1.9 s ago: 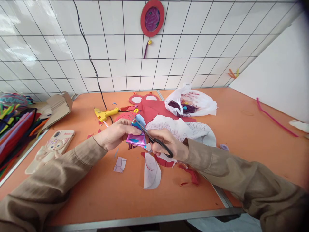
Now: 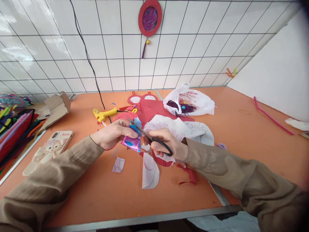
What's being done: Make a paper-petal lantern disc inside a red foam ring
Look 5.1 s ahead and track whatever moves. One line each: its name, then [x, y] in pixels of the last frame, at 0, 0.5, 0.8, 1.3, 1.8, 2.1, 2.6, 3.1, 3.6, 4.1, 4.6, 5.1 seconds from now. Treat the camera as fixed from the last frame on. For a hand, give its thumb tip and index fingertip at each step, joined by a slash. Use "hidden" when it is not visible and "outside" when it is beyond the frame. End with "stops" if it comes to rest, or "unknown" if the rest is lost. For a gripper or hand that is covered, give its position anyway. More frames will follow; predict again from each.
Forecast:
black-handled scissors: [149, 137] [148, 139] [149, 139] [151, 132] [142, 166] stops
shiny pink and blue fabric piece: [133, 140] [135, 144] [134, 144] [122, 126] [125, 116] [134, 122] [130, 118] [127, 114] [129, 116] [129, 118] [134, 122] [133, 116]
blue fabric offcut strip: hidden hidden hidden [138, 146] [138, 146] [138, 146] [138, 146] [153, 127] [189, 101] [164, 109] [156, 111] [156, 111]
left hand: [140, 135]/[137, 139] [143, 141]/[136, 145] [142, 141]/[136, 144] [128, 123]/[118, 127] [129, 110]/[126, 113] [141, 117]/[139, 122] [134, 112]/[130, 117] [131, 110]/[128, 114] [132, 111]/[130, 115] [134, 113]/[130, 118] [137, 117]/[135, 121] [140, 121]/[139, 118]
right hand: [148, 145]/[149, 146] [149, 152]/[154, 148] [152, 148]/[151, 148] [142, 146]/[146, 132] [151, 167]/[150, 167] [149, 166]/[150, 168] [149, 168]/[145, 169] [163, 120]/[159, 124] [197, 92]/[191, 96] [173, 105]/[163, 100] [138, 126]/[138, 126] [133, 121]/[140, 125]

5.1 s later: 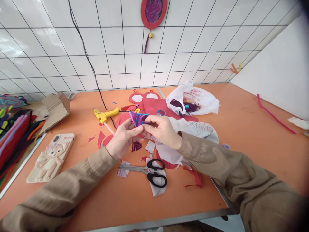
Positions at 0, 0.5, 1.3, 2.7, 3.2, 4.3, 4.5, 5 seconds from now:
shiny pink and blue fabric piece: [139, 121] [140, 125] [142, 133] [139, 124] [142, 122] [145, 123] [148, 132] [149, 139]
left hand: [147, 127]/[145, 123] [144, 124]/[139, 124] [138, 121]/[138, 127] [139, 121]/[136, 124] [140, 130]/[137, 128] [128, 123]/[130, 121] [125, 116]/[130, 122] [152, 135]/[143, 139]
right hand: [139, 126]/[146, 129] [143, 125]/[156, 130] [146, 121]/[158, 130] [152, 116]/[151, 126] [147, 125]/[149, 122] [163, 114]/[156, 119] [158, 112]/[154, 124] [149, 130]/[150, 130]

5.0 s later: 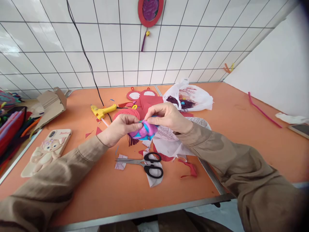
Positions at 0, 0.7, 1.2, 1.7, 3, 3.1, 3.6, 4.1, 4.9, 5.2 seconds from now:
shiny pink and blue fabric piece: [145, 130] [143, 124] [144, 127] [145, 123] [146, 124] [146, 125] [147, 132] [144, 125] [138, 122] [143, 122]
left hand: [148, 126]/[139, 130] [145, 122]/[138, 127] [146, 125]/[141, 130] [145, 124]/[140, 127] [141, 123]/[141, 127] [141, 123]/[143, 126] [142, 126]/[150, 123] [142, 121]/[136, 122] [134, 118]/[136, 119] [137, 115]/[138, 124]
right hand: [145, 121]/[146, 121] [144, 112]/[147, 114] [144, 113]/[147, 113] [144, 113]/[143, 106] [143, 114]/[142, 112] [142, 116]/[141, 113] [140, 126]/[138, 121] [147, 104]/[142, 111] [147, 127]/[136, 114] [144, 114]/[142, 117]

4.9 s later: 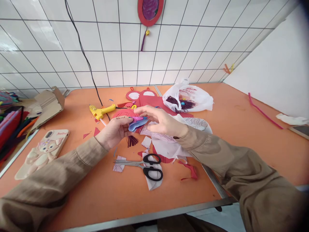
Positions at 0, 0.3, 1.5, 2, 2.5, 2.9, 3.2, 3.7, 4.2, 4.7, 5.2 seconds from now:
shiny pink and blue fabric piece: [138, 122] [142, 123] [141, 120] [143, 122] [141, 129] [142, 124] [140, 122] [143, 123] [143, 131] [143, 133] [140, 122]
left hand: [133, 118]/[135, 119] [136, 115]/[137, 125] [136, 121]/[134, 121] [136, 123]/[135, 119] [135, 121]/[136, 124] [139, 122]/[134, 121] [138, 122]/[134, 113] [136, 117]/[138, 117] [146, 132]/[140, 130] [146, 132]/[139, 132] [141, 123]/[136, 124]
right hand: [146, 127]/[135, 115] [143, 115]/[141, 117] [142, 118]/[144, 119] [147, 118]/[145, 115] [151, 124]/[144, 124] [151, 102]/[139, 113] [140, 119]/[138, 107] [140, 126]/[136, 107] [142, 134]/[131, 106] [144, 133]/[129, 106] [142, 127]/[134, 101]

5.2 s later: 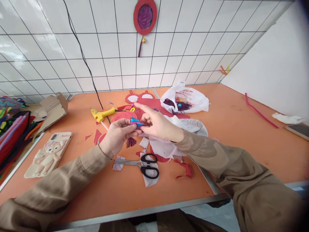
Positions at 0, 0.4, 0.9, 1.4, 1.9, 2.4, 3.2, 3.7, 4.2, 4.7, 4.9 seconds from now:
black-handled scissors: [140, 164] [140, 164] [140, 167] [146, 148] [147, 117] [146, 126] [146, 126] [146, 126] [147, 126] stops
shiny pink and blue fabric piece: [137, 124] [132, 122] [131, 119] [127, 115] [130, 116] [134, 120] [135, 123] [135, 123] [135, 125] stops
left hand: [139, 125]/[134, 126] [133, 120]/[128, 121] [131, 118]/[125, 120] [128, 112]/[123, 116] [131, 112]/[129, 116] [134, 118]/[134, 121] [135, 119]/[134, 123] [135, 119]/[134, 123] [134, 119]/[133, 124] [133, 118]/[131, 127] [134, 118]/[131, 127]
right hand: [140, 129]/[132, 104] [144, 142]/[146, 143] [153, 165]/[146, 166] [156, 149]/[138, 147] [146, 135]/[142, 120] [145, 142]/[141, 128] [143, 139]/[148, 133] [143, 140]/[148, 133] [144, 139]/[150, 134] [145, 137]/[154, 135] [146, 134]/[157, 136]

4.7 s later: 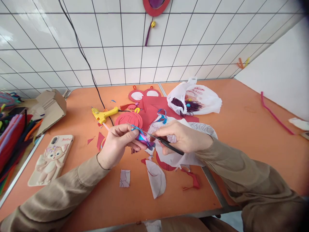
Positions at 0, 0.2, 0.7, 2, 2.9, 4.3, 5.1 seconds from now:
black-handled scissors: [159, 139] [160, 139] [160, 139] [159, 141] [159, 142] [163, 141] [166, 141]
shiny pink and blue fabric piece: [144, 139] [144, 139] [145, 142] [146, 143] [146, 144] [146, 145] [148, 148]
left hand: [142, 130]/[139, 138] [142, 130]/[138, 139] [144, 133]/[141, 143] [147, 136]/[145, 145] [145, 135]/[143, 145] [146, 134]/[143, 146] [148, 137]/[144, 148]
right hand: [156, 154]/[164, 147] [156, 150]/[168, 149] [159, 156]/[157, 147] [159, 161]/[156, 148] [160, 163]/[155, 149] [163, 157]/[161, 149] [164, 155]/[161, 148]

